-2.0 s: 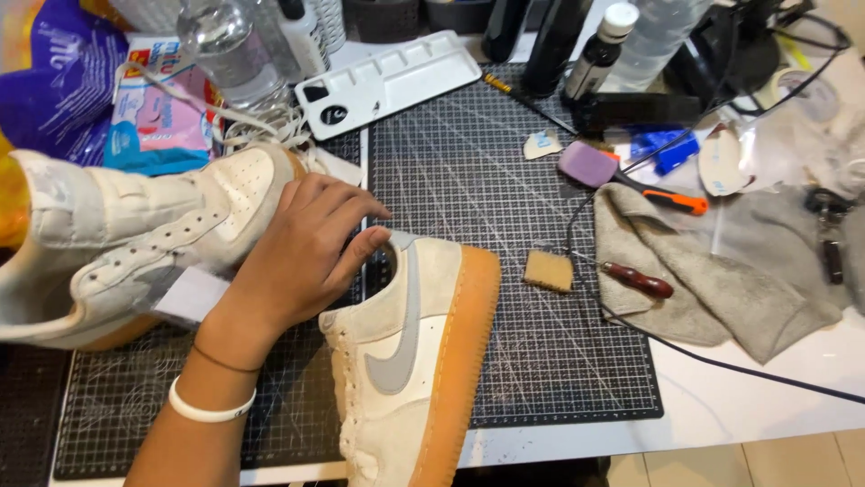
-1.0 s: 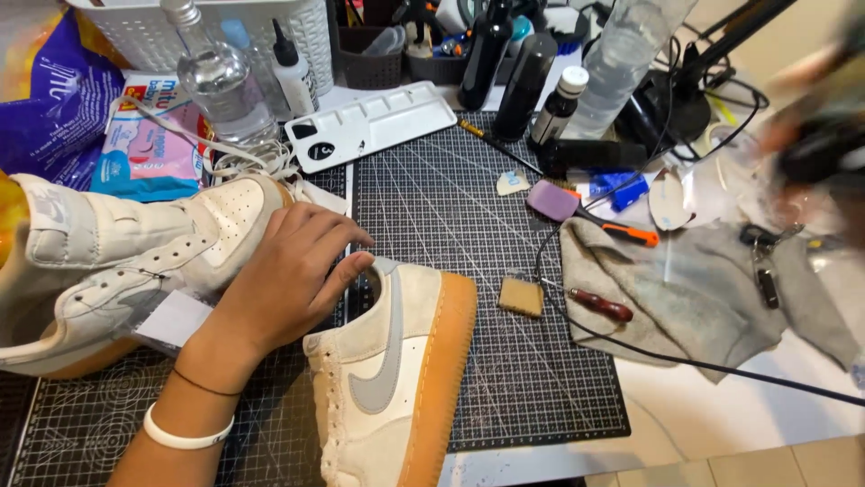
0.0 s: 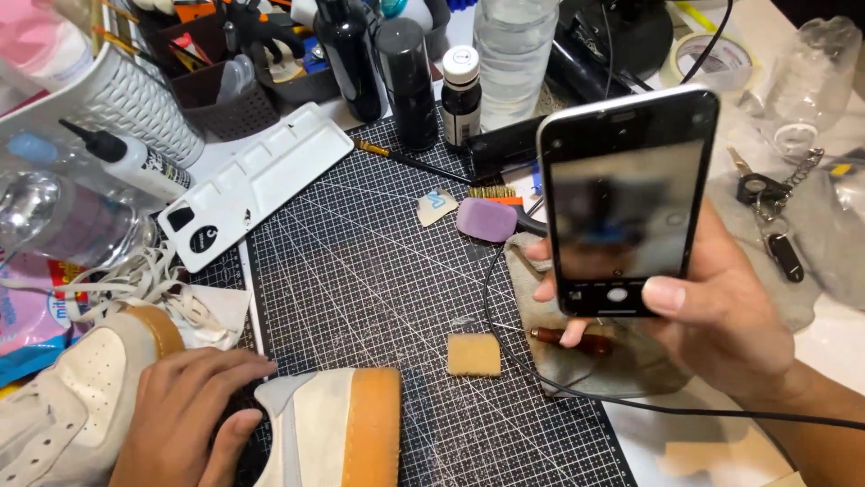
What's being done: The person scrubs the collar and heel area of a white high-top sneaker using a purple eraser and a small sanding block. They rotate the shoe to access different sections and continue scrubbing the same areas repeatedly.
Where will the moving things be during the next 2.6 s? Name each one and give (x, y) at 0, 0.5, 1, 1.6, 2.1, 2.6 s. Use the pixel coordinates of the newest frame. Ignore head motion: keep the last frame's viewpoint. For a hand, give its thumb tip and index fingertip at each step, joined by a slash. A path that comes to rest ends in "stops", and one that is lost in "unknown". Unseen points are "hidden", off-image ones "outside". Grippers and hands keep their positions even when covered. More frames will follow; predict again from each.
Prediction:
black smartphone: (624, 203) (623, 224) (631, 221) (657, 182) (622, 184) (607, 201)
left hand: (251, 415)/(268, 369) (253, 410)/(271, 365) (257, 411)/(274, 368) (259, 409)/(275, 368) (258, 418)/(270, 376) (251, 428)/(265, 387)
right hand: (644, 289)/(594, 193) (669, 284)/(578, 209) (686, 267)/(585, 201) (756, 189)/(590, 171) (647, 201)/(555, 194) (617, 245)/(566, 214)

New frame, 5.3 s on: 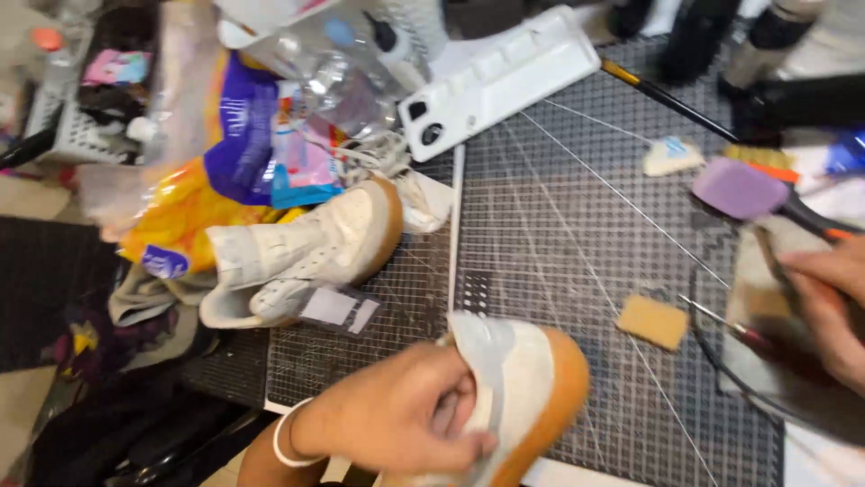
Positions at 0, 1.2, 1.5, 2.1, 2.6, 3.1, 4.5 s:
white sneaker with grey swoosh and gum sole: (507, 413) (492, 414) (494, 411) (490, 430) (485, 428) (493, 431) (479, 429)
purple eraser block: (739, 188) (645, 242) (544, 282) (525, 329) (518, 325) (533, 319) (504, 363)
left hand: (482, 441)/(462, 412) (494, 342)/(484, 355) (486, 361)/(500, 343) (485, 370)/(500, 365) (475, 368)/(486, 364) (477, 368)/(481, 368) (469, 375)/(477, 366)
right hand: (778, 299)/(787, 257) (646, 261)/(627, 207) (545, 300)/(519, 261) (520, 327)/(494, 288) (506, 321)/(489, 284) (521, 325)/(506, 285) (494, 390)/(480, 341)

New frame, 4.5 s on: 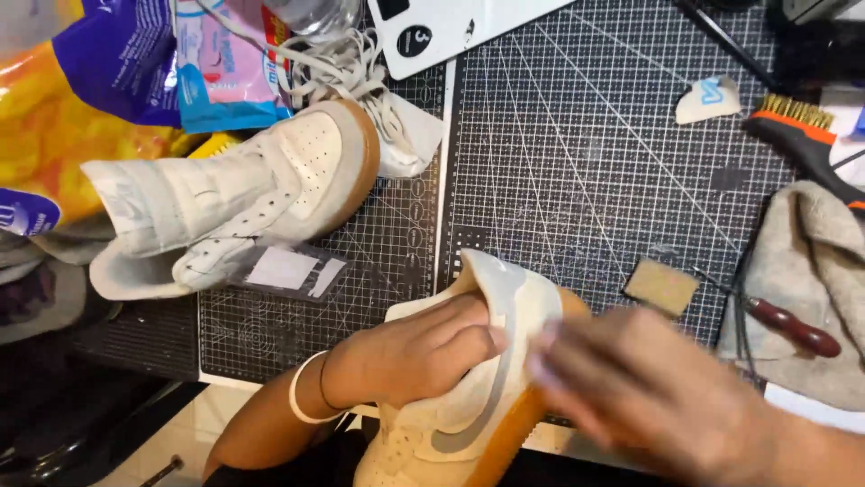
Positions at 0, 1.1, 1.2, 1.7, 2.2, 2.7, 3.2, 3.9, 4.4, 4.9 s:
purple eraser block: (547, 352) (546, 307) (532, 342) (523, 321) (538, 303) (541, 330) (554, 332) (573, 329) (586, 327) (572, 337)
left hand: (491, 360)/(500, 348) (486, 348)/(482, 347) (484, 347)/(489, 351) (483, 349)/(492, 348) (480, 352)/(502, 343) (495, 355)/(501, 353) (488, 350)/(500, 335) (491, 346)/(499, 341) (494, 339)/(514, 324) (503, 352)/(519, 335)
right hand: (552, 395)/(539, 338) (564, 297)/(547, 290) (543, 343)/(542, 341) (551, 321)/(543, 335) (562, 303)/(552, 319) (559, 314)/(549, 323) (574, 304)/(566, 331) (539, 378)/(565, 393) (587, 281)/(575, 303) (571, 305)/(554, 336)

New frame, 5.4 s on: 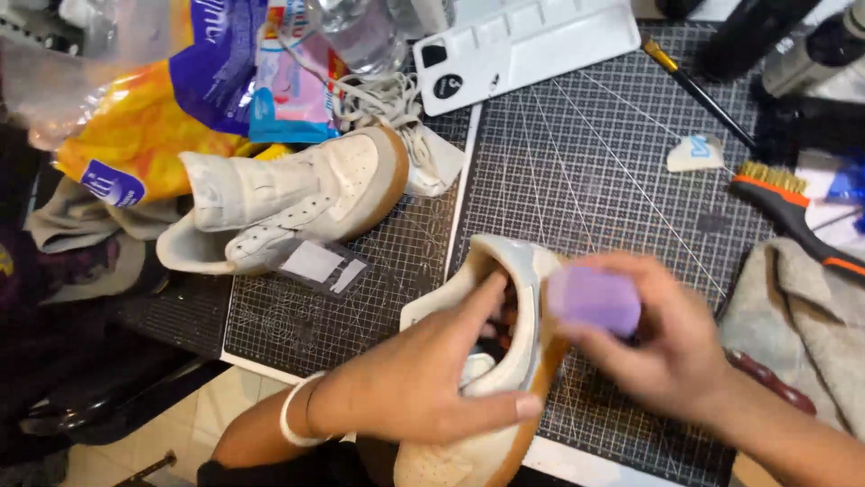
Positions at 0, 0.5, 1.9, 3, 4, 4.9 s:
white sneaker with grey swoosh and gum sole: (484, 372) (483, 360) (488, 354) (520, 313) (523, 321) (513, 321)
purple eraser block: (593, 299) (559, 338) (546, 427) (584, 348) (582, 348) (579, 291)
left hand: (534, 394)/(525, 281) (521, 381)/(525, 302) (521, 398)/(531, 313) (571, 325)/(544, 251) (573, 323)/(543, 247) (554, 329)/(540, 248)
right hand: (566, 339)/(582, 268) (523, 376)/(543, 301) (519, 450)/(541, 373) (554, 358)/(577, 299) (546, 359)/(567, 307) (551, 321)/(571, 269)

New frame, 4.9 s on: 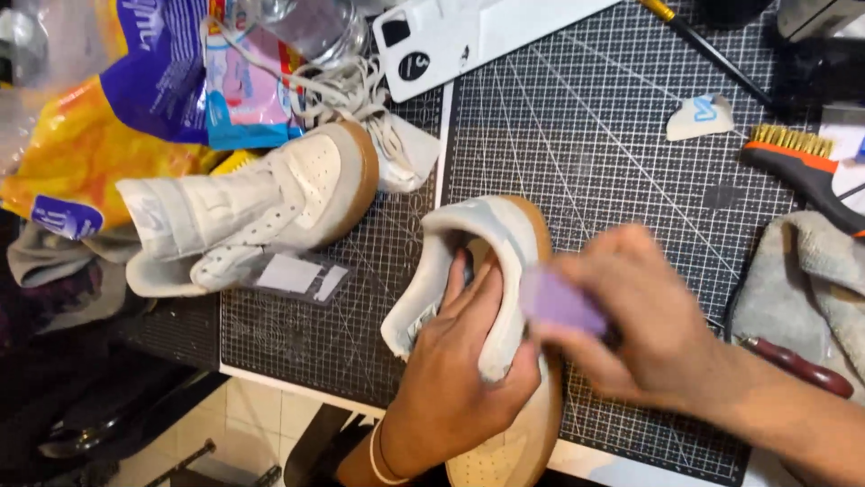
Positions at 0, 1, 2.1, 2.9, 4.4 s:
white sneaker with grey swoosh and gum sole: (489, 341) (492, 348) (494, 349) (498, 347) (504, 359)
purple eraser block: (562, 303) (553, 381) (547, 380) (555, 346) (553, 367)
left hand: (537, 346)/(515, 255) (553, 382)/(503, 251) (557, 390)/(504, 251) (539, 377)/(497, 251) (554, 398)/(507, 255)
right hand: (532, 339)/(553, 276) (521, 399)/(541, 334) (522, 381)/(553, 330) (529, 359)/(549, 300) (530, 400)/(553, 330)

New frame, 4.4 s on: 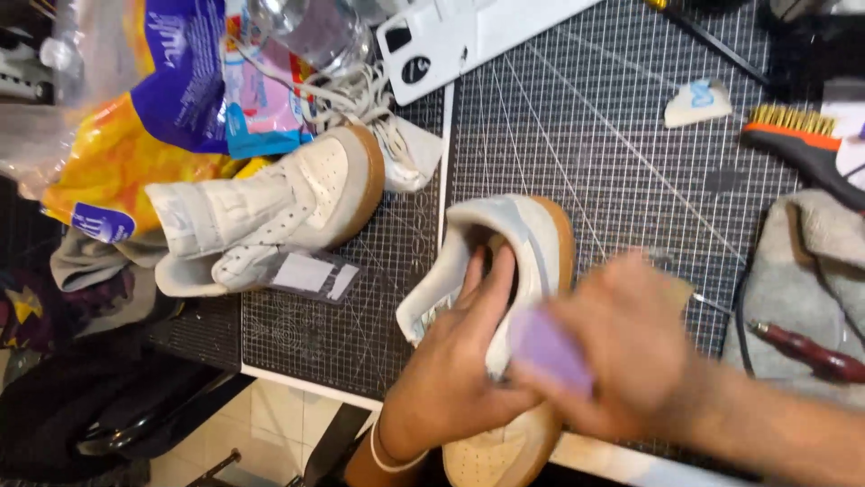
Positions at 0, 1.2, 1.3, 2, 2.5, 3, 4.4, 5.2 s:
white sneaker with grey swoosh and gum sole: (500, 341) (494, 360) (483, 358) (436, 391) (461, 398) (471, 358) (480, 320) (464, 323)
purple eraser block: (550, 350) (656, 182) stops
small sandpaper scrap with blue print: (697, 103) (697, 103) (697, 103) (697, 103) (697, 103) (677, 110) (668, 153) (663, 200)
left hand: (550, 379)/(501, 241) (497, 359)/(496, 230) (481, 348)/(484, 229) (355, 326)/(464, 252) (420, 348)/(478, 259) (505, 264)/(499, 260) (495, 275)/(517, 280) (490, 272)/(504, 278)
right hand: (523, 376)/(546, 311) (566, 382)/(532, 310) (583, 290)/(580, 234) (478, 433)/(441, 349) (508, 391)/(485, 333) (697, 134)/(684, 103) (648, 172)/(643, 153) (620, 204)/(644, 205)

